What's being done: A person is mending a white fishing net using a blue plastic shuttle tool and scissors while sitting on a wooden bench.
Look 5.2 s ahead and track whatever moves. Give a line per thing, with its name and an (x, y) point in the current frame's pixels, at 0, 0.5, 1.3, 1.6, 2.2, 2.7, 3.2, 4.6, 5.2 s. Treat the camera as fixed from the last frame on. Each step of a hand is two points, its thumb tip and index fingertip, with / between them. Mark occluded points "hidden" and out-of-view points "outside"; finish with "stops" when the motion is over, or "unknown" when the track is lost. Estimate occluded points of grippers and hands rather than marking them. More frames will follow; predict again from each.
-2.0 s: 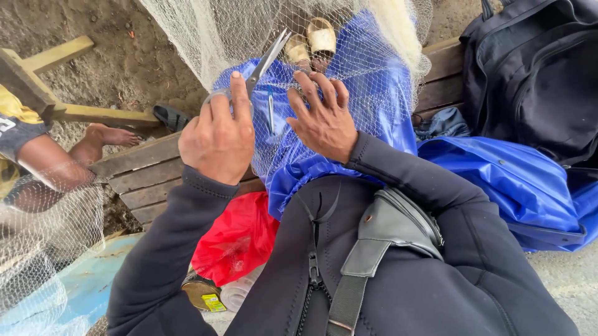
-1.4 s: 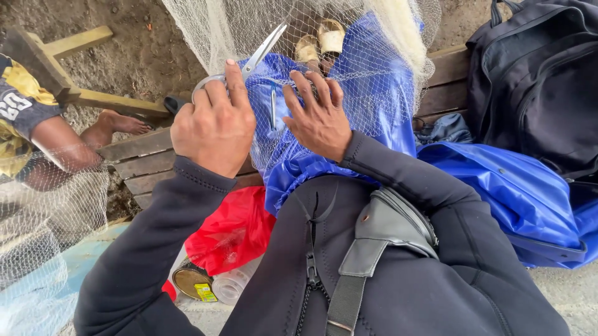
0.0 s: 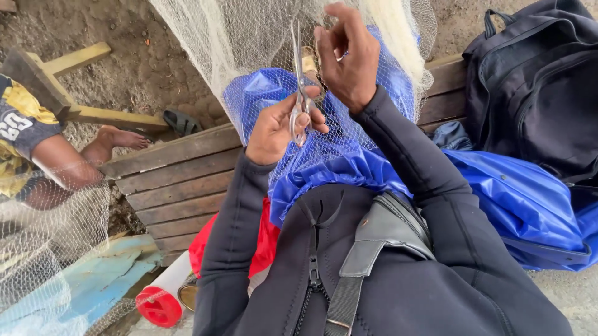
silver metal scissors: (300, 89) (304, 79) (302, 65) (300, 65) (300, 64) (301, 66) (301, 73) (296, 62) (264, 109)
white fishing net: (313, 56) (309, 49) (312, 38) (312, 39) (313, 38) (314, 39) stops
left hand: (306, 117)/(317, 89) (309, 103)/(320, 83) (301, 95)/(310, 95) (297, 96)/(306, 97) (300, 94)/(306, 102) (302, 96)/(306, 103) (300, 105)/(313, 90) (292, 89)/(305, 82) (271, 137)/(282, 112)
right hand: (320, 27)/(324, 17) (308, 34)/(311, 53) (306, 27)/(306, 47) (303, 28)/(303, 48) (303, 29)/(303, 49) (306, 30)/(305, 50) (310, 40)/(295, 46) (300, 28)/(291, 42) (300, 66)/(289, 69)

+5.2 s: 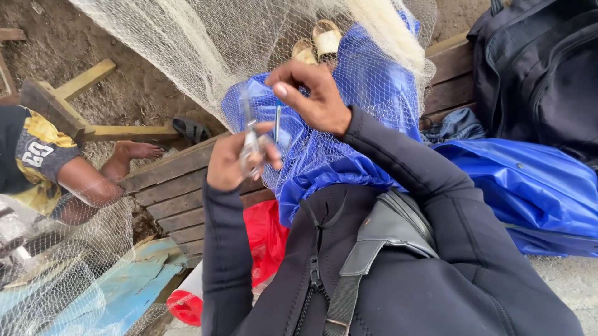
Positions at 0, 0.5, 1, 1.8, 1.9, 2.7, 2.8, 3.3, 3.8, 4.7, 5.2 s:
silver metal scissors: (250, 131) (237, 184) stops
blue plastic net shuttle: (278, 124) (278, 124) (263, 154) (233, 213) (215, 209) (260, 72) (258, 76) (252, 73) (267, 86) (253, 191) (248, 168)
white fishing net: (294, 54) (278, 69) (284, 85) (288, 72) (287, 71) (310, 71) (308, 72) (309, 81) (314, 80) (294, 69) (289, 75)
left hand: (261, 155)/(272, 127) (252, 188)/(248, 190) (286, 120)/(271, 113) (234, 217)/(241, 206) (217, 213)/(220, 200) (283, 56)/(284, 70) (290, 58)/(284, 73) (277, 60)/(272, 77) (306, 93)/(303, 84) (201, 251)/(218, 249) (268, 159)/(272, 140)
right hand: (278, 87)/(269, 88) (285, 106)/(283, 107) (307, 108)/(303, 109) (272, 129)/(268, 121) (280, 131)/(275, 124) (311, 128)/(308, 122) (310, 127)/(310, 121) (311, 127)/(309, 122) (322, 121)/(317, 114) (311, 115)/(303, 110) (291, 110)/(282, 104)

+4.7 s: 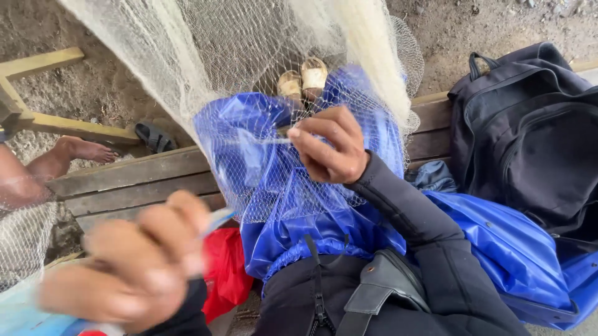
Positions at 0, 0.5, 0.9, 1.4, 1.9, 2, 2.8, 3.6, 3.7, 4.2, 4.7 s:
blue plastic net shuttle: (213, 222) (211, 188) (210, 170) (243, 121) (247, 155) (246, 157) (225, 163) (235, 165) (239, 169) (196, 172) (241, 75)
white fishing net: (290, 82) (281, 91) (287, 90) (293, 90) (284, 91) (283, 92) (285, 93) (286, 90) (285, 89) (284, 89) (310, 93)
left hand: (105, 312)/(136, 311) (240, 182)/(249, 159) (249, 160)/(259, 136) (270, 117)/(275, 96) (274, 144)/(281, 121) (272, 145)/(281, 124) (255, 149)/(265, 125) (264, 152)/(276, 131) (270, 157)/(281, 135) (213, 161)/(240, 141) (270, 77)/(280, 80)
right hand: (299, 138)/(293, 131) (276, 131)/(268, 121) (273, 131)/(272, 106) (273, 158)/(283, 119) (276, 147)/(287, 112) (277, 146)/(290, 108) (288, 134)/(288, 102) (300, 132)/(295, 113) (299, 139)/(297, 121) (304, 111)/(299, 113) (318, 107)/(315, 107)

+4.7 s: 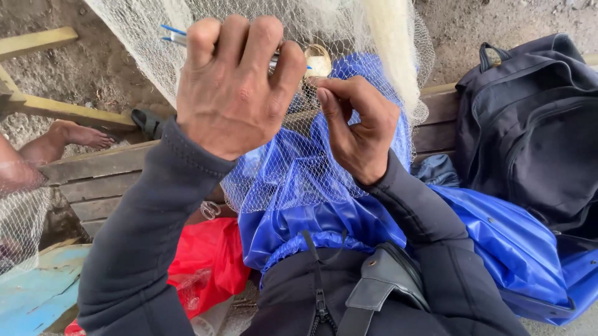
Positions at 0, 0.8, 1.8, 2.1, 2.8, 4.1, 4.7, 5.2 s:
blue plastic net shuttle: (238, 51) (307, 93) (254, 90) (261, 99) (250, 84) (235, 108) (250, 102) (239, 110)
white fishing net: (313, 75) (309, 45) (296, 67) (305, 63) (294, 68) (276, 96) (274, 88) (270, 82)
left hand: (270, 54)/(281, 59) (336, 84)/(344, 99) (266, 80)/(267, 83) (280, 86)/(284, 89) (266, 64)/(267, 63) (263, 93)/(264, 102) (259, 98)/(251, 97) (262, 89)/(265, 60)
right hand: (321, 90)/(318, 90) (330, 85)/(321, 87) (264, 112)/(270, 82) (267, 91)/(272, 72) (260, 112)/(262, 92) (285, 96)/(270, 74) (280, 71)/(282, 79) (272, 63)/(272, 63)

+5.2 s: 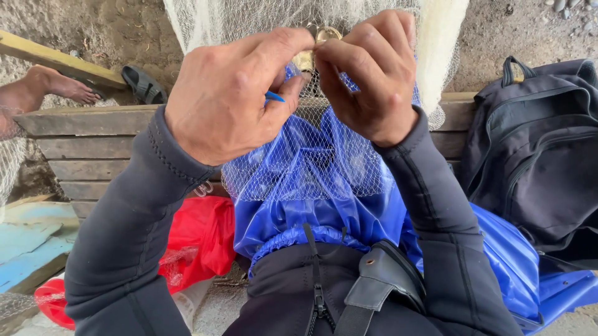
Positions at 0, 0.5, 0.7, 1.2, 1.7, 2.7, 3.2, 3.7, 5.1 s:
blue plastic net shuttle: (273, 96) (283, 86) (288, 84) (282, 84) (279, 78) (298, 47) (300, 49) (301, 51) (319, 116)
white fishing net: (313, 70) (322, 64) (325, 61) (321, 61) (324, 63) (332, 58) (328, 60) (337, 59) (334, 25)
left hand: (301, 76)/(313, 45) (297, 56)/(295, 61) (296, 62)/(302, 61) (292, 69)/(293, 72) (289, 70)/(289, 68) outside unknown
right hand: (320, 50)/(320, 50) (289, 106)/(286, 97) (293, 96)/(293, 69) (295, 87)/(302, 60) (292, 88)/(303, 63) (289, 95)/(305, 62) (289, 98)/(303, 65) (288, 100)/(302, 64) (345, 52)/(325, 44)

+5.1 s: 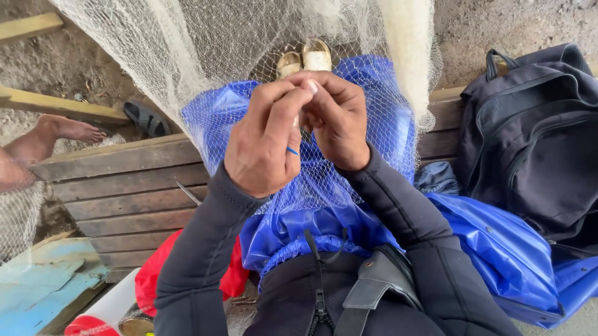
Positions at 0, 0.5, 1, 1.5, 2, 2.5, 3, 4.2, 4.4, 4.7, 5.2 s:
blue plastic net shuttle: (292, 151) (174, 151) (217, 127) (283, 119) (315, 125) (333, 135) (323, 152) (267, 122) (279, 155) (291, 175) (305, 184)
white fishing net: (294, 65) (291, 71) (292, 81) (311, 83) (313, 76) (314, 83) (310, 82) (299, 66) (293, 68) (298, 77) (300, 81)
left hand: (293, 116)/(307, 89) (112, 135)/(113, 117) (228, 132)/(242, 115) (295, 102)/(320, 98) (352, 134)/(360, 107) (326, 133)/(325, 135) (345, 162)/(329, 128) (278, 119)/(287, 106) (282, 138)/(302, 111) (291, 145)/(314, 122) (302, 156)/(328, 135)
right hand: (310, 86)/(291, 80) (324, 94)/(321, 99) (336, 104)/(328, 105) (346, 124)/(338, 119) (353, 126)/(341, 120) (367, 109)/(362, 118) (358, 131)/(348, 112) (307, 76)/(317, 67) (320, 81)/(328, 73) (329, 70)/(326, 55) (317, 80)/(329, 81)

